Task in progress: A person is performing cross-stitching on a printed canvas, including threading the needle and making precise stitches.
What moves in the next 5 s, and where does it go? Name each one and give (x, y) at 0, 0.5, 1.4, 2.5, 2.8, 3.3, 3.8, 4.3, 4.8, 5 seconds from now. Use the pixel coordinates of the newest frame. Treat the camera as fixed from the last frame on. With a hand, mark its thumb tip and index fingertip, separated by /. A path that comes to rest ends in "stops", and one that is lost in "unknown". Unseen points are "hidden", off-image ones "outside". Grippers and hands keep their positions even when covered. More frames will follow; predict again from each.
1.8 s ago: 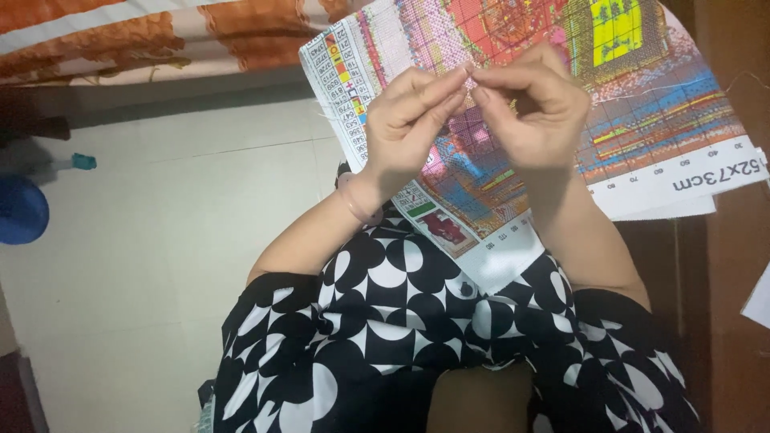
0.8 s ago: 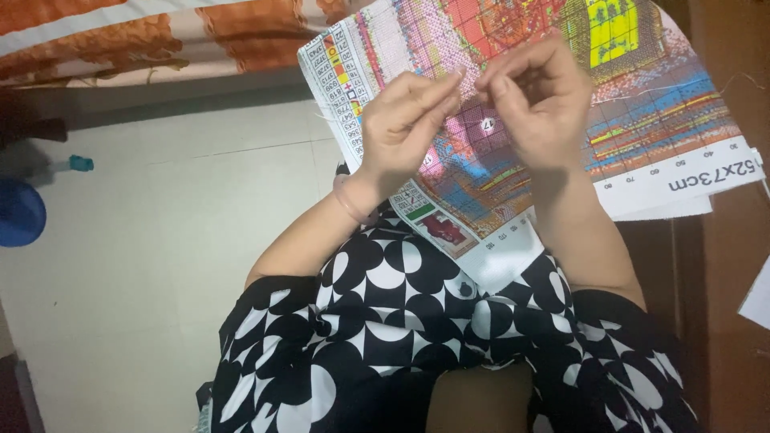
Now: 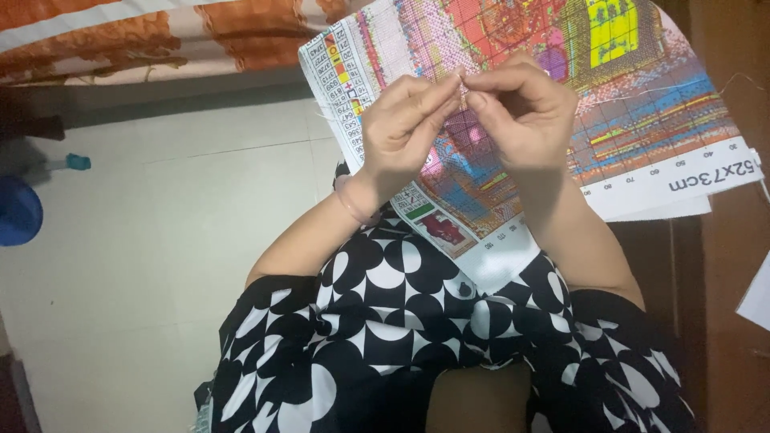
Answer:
pale pink embroidery thread: (460, 88) (459, 88) (461, 78) (464, 69) (449, 93) (454, 97) (452, 95) (451, 91) (455, 96) (450, 104)
left hand: (451, 105)/(459, 81) (451, 103)/(462, 83) (455, 116)/(466, 73) (453, 108)/(464, 63) (450, 101)/(444, 78) (449, 94)/(451, 96) (451, 99)/(456, 97) (446, 88)/(452, 86) (456, 98)/(458, 90) (434, 98)/(453, 91)
right hand: (470, 99)/(472, 84) (464, 105)/(471, 93) (473, 92)/(470, 87) (479, 80)/(476, 79) (485, 84)/(478, 79) (477, 90)/(464, 90) stops

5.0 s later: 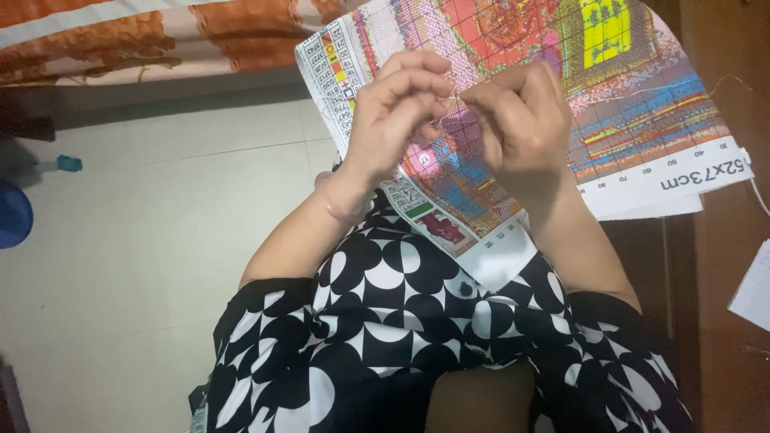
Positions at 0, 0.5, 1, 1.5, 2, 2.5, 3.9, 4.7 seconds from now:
small sewing needle: (458, 96) (471, 88) (473, 84) (467, 82) (463, 85) (465, 90) (468, 88) (460, 98)
pale pink embroidery thread: (448, 105) (455, 98) (445, 102) (443, 78) (459, 79) (461, 86) (465, 81) (455, 99)
left hand: (431, 99)/(451, 91) (449, 115)/(454, 111) (429, 89)/(444, 89) (441, 96)/(448, 73) (452, 107)/(461, 75) (451, 112)/(460, 84) (457, 102)/(472, 73) (448, 98)/(455, 70)
right hand: (471, 89)/(469, 93) (488, 88)/(482, 88) (489, 83)/(485, 83) (482, 87)/(474, 81) (467, 90)/(469, 82) (473, 105)/(472, 93) (475, 98)/(476, 88) (473, 101)/(464, 92)

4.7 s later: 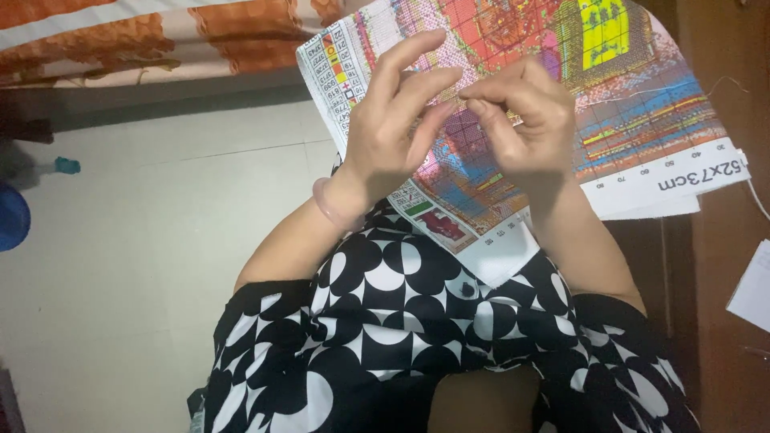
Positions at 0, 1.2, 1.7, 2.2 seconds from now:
small sewing needle: (461, 97) (537, 24) (551, 17) (553, 22)
pale pink embroidery thread: (456, 99) (462, 111) (265, 125) (254, 122)
left hand: (450, 98)/(457, 69) (342, 245)/(333, 254) outside (59, 157)/(39, 106)
right hand: (475, 101)/(466, 92) (544, 35)/(544, 30) (556, 29)/(564, 34) (564, 32)/(576, 38)

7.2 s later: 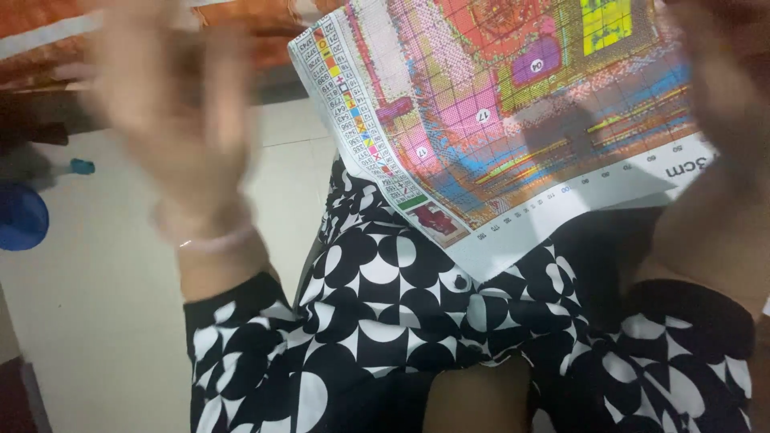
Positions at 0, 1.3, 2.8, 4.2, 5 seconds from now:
small sewing needle: hidden hidden (527, 63) (560, 136) (569, 42)
pale pink embroidery thread: hidden (593, 88) (450, 64) (509, 138) (500, 105)
left hand: (227, 36)/outside (427, 75)/(432, 77) (368, 32)/(382, 19) (440, 88)/(442, 92) (413, 88)/(418, 96)
right hand: (644, 32)/(653, 1) (685, 51)/(718, 12) (537, 62)/(538, 58) (582, 139)/(578, 134) (575, 61)/(583, 61)

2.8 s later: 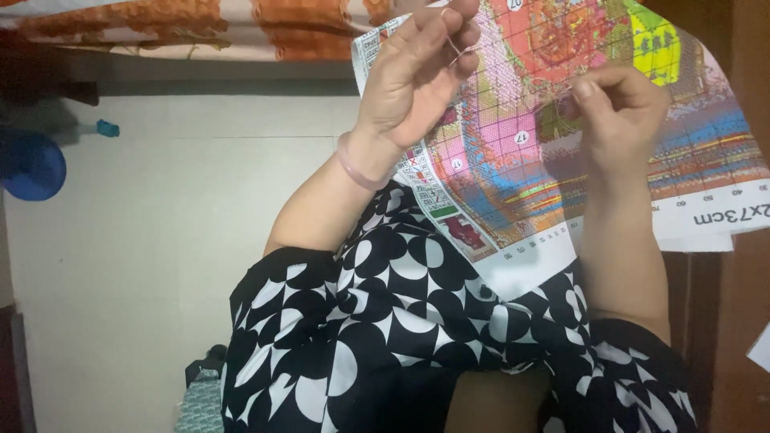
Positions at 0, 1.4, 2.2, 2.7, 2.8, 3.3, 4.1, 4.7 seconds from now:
small sewing needle: (569, 88) (601, 162) (614, 74) (550, 130) (544, 133) (543, 135) (529, 204) (640, 146)
pale pink embroidery thread: (499, 78) (548, 158) (542, 124) (530, 150) (528, 150) (528, 152) (516, 186) (567, 162)
left hand: (433, 36)/(450, 26) (484, 100)/(485, 105) (464, 96)/(468, 104) (438, 74)/(441, 79) (435, 73)/(439, 76) (421, 70)/(434, 62) (470, 65)/(477, 63) (485, 93)/(467, 105)
right hand: (579, 88)/(581, 85) (623, 168)/(619, 162) (618, 92)/(625, 94) (564, 126)/(569, 122) (556, 130)/(561, 126) (553, 134)/(556, 130) (555, 224)/(570, 224) (665, 142)/(661, 148)

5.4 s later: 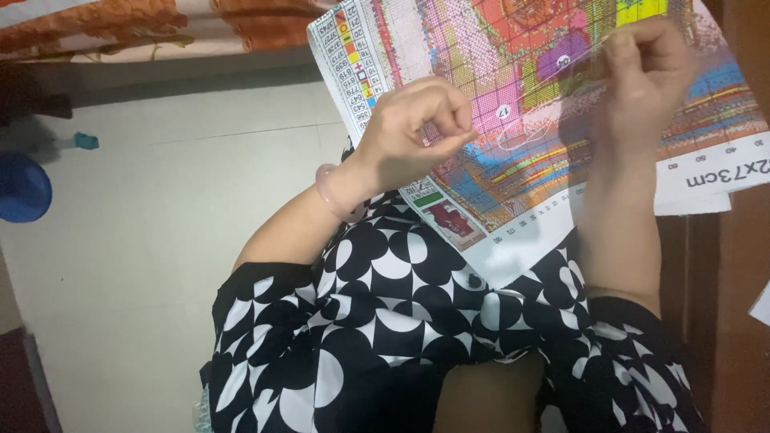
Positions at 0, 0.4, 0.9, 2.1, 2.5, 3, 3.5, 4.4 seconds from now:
small sewing needle: (600, 45) (566, 56) (562, 65) (488, 103) (489, 97) (480, 102) (475, 113) (476, 88)
pale pink embroidery thread: (529, 124) (530, 123) (531, 125) (486, 121) (490, 122) (484, 123) (475, 126) (461, 122)
left hand: (469, 127)/(443, 140) (458, 154)/(427, 142) (438, 167)/(408, 150) (468, 106)/(458, 97) (463, 119)/(468, 83) (475, 127)/(468, 113) (461, 130)/(466, 127) (429, 137)/(430, 141)
right hand: (611, 39)/(617, 45) (579, 49)/(584, 50) (572, 61)/(578, 62) (489, 115)/(491, 102) (499, 102)/(501, 93) (491, 101)/(493, 95) (485, 109)/(482, 101) (476, 109)/(479, 109)

